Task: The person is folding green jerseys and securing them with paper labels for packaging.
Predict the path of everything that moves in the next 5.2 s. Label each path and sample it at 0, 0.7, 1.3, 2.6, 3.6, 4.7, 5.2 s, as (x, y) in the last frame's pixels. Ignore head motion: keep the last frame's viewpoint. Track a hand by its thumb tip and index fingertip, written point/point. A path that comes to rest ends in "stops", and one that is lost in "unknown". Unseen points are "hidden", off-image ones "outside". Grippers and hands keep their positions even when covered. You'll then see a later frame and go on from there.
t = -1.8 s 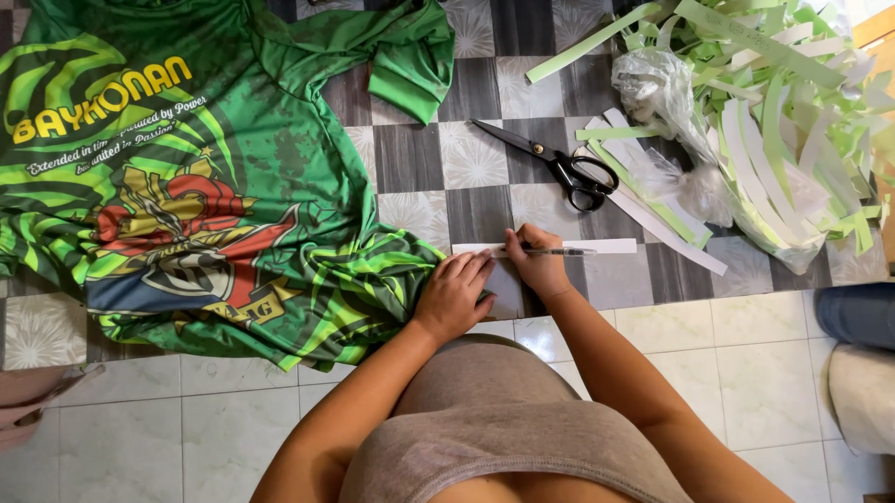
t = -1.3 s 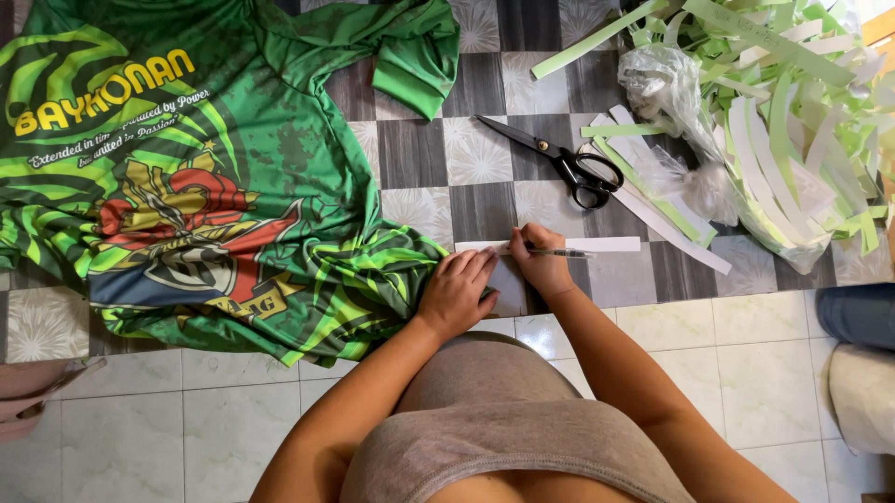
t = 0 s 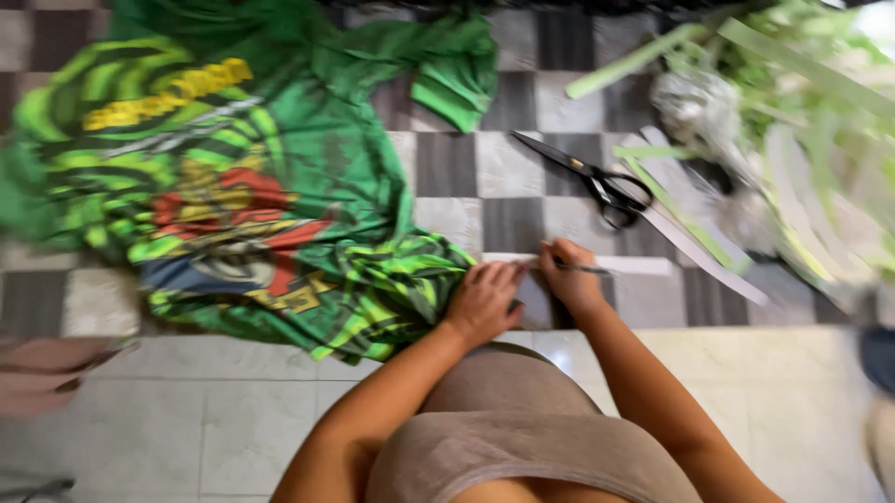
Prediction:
green printed jersey: (259, 189) (259, 189) (259, 189) (259, 189) (265, 188) (252, 167) (248, 170)
ballpoint pen: (579, 268) (597, 260) (594, 264) (601, 262) (598, 260) hidden (594, 260)
left hand: (521, 306)/(523, 275) (518, 307)/(523, 271) (520, 306)/(529, 265) (518, 306)/(530, 267) (291, 170)/(278, 149) (273, 97)/(224, 54) (520, 295)/(527, 281)

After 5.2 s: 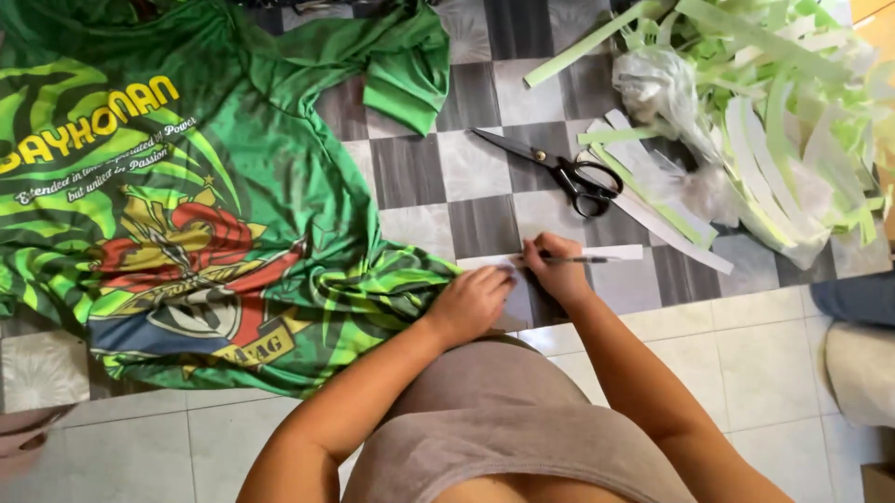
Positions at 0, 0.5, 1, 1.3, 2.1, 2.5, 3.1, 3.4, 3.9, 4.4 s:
left hand: (506, 304)/(511, 290) (502, 301)/(511, 275) stops

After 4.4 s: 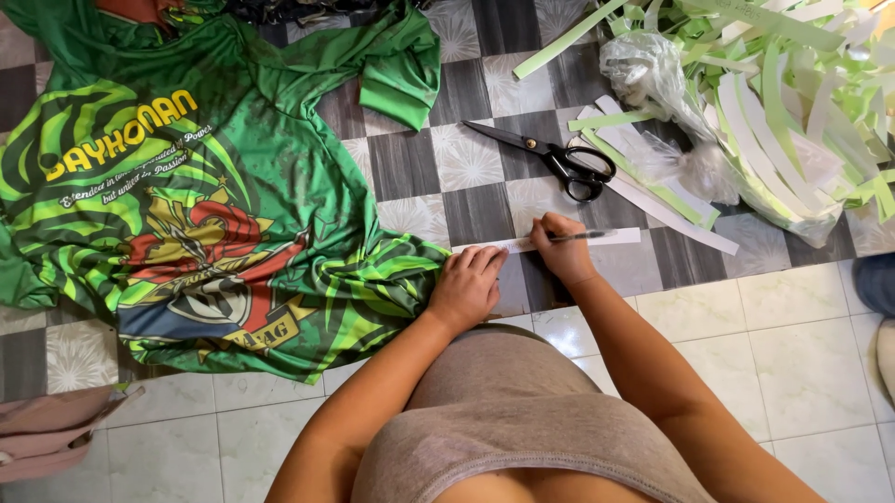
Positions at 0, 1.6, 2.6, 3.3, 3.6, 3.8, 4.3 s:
green printed jersey: (218, 198) (224, 209) (62, 147) (87, 143) (94, 141) (203, 174) (259, 204)
ballpoint pen: (575, 236) hidden hidden (557, 207) (557, 207) (557, 207) hidden
left hand: (494, 285)/(506, 252) (263, 160)/(264, 146) unknown
right hand: (537, 222)/(545, 239) (436, 272)/(434, 251) (468, 99)/outside unknown

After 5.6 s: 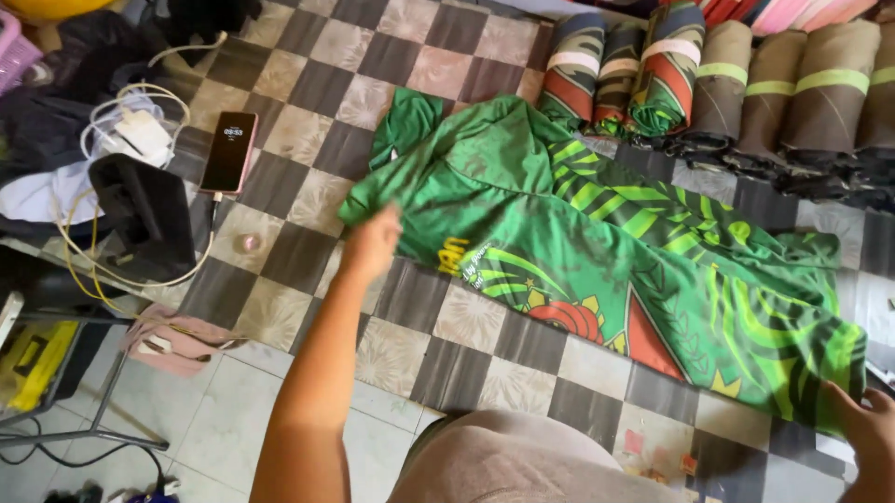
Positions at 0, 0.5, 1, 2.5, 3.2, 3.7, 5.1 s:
green printed jersey: (594, 258) (594, 244) (647, 225) (571, 300) (540, 266) (546, 284) (574, 288)
left hand: (397, 227)/(391, 232) (389, 178)/(385, 181) (314, 148)/(317, 123) (346, 293)/(348, 279) (374, 299)/(364, 262) (363, 310)/(364, 300) (461, 164)/(462, 156)
right hand: (828, 384)/(852, 392) (889, 353)/(893, 383) unknown

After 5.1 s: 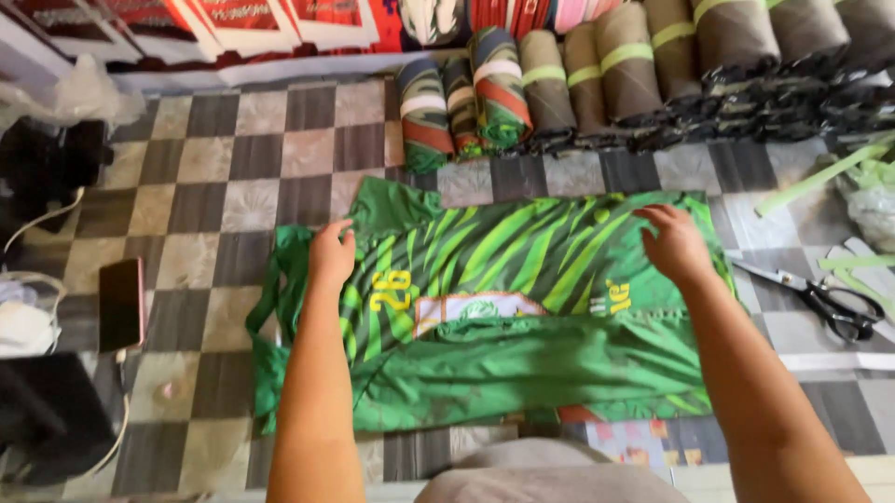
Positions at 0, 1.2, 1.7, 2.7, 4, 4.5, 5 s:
green printed jersey: (496, 307) (502, 347) (494, 346) (472, 355) (506, 355) (523, 350) (479, 366)
left hand: (350, 234)/(349, 224) (302, 398)/(301, 376) (330, 407)/(314, 389) (332, 408)/(330, 400) (391, 340)/(373, 310) (273, 282)/(259, 282) (97, 365)/(57, 359)
right hand: (647, 231)/(637, 212) (776, 370)/(752, 360) (577, 309)/(570, 293) (608, 284)/(646, 245) (705, 336)/(725, 312) (697, 334)/(753, 337) (693, 331)/(742, 343)

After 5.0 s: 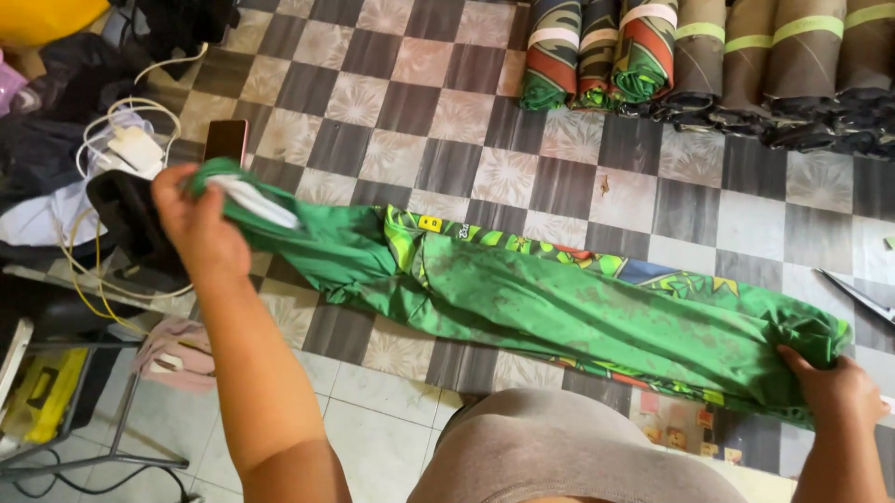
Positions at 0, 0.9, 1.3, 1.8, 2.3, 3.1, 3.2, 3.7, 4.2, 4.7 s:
green printed jersey: (559, 307) (599, 318) (604, 320) (616, 334) (498, 302) (484, 286) (481, 289) (486, 297) (631, 232) (675, 280)
left hand: (225, 192)/(196, 174) (542, 282)/(538, 275) (572, 278)/(568, 266) (420, 317)/(424, 318) (432, 283)/(414, 261) (422, 262)/(413, 226) (401, 265)/(377, 233) (406, 312)/(384, 305) (582, 187)/(588, 133) (580, 355)/(584, 357)
right hand: (777, 346)/(825, 373) (784, 353)/(821, 370) (784, 354)/(818, 373) (796, 332)/(817, 309) (513, 291)/(517, 250) (542, 286)/(573, 252) (525, 271)/(557, 238) (427, 250)/(441, 235) (707, 210)/(739, 166) (702, 397)/(698, 373)

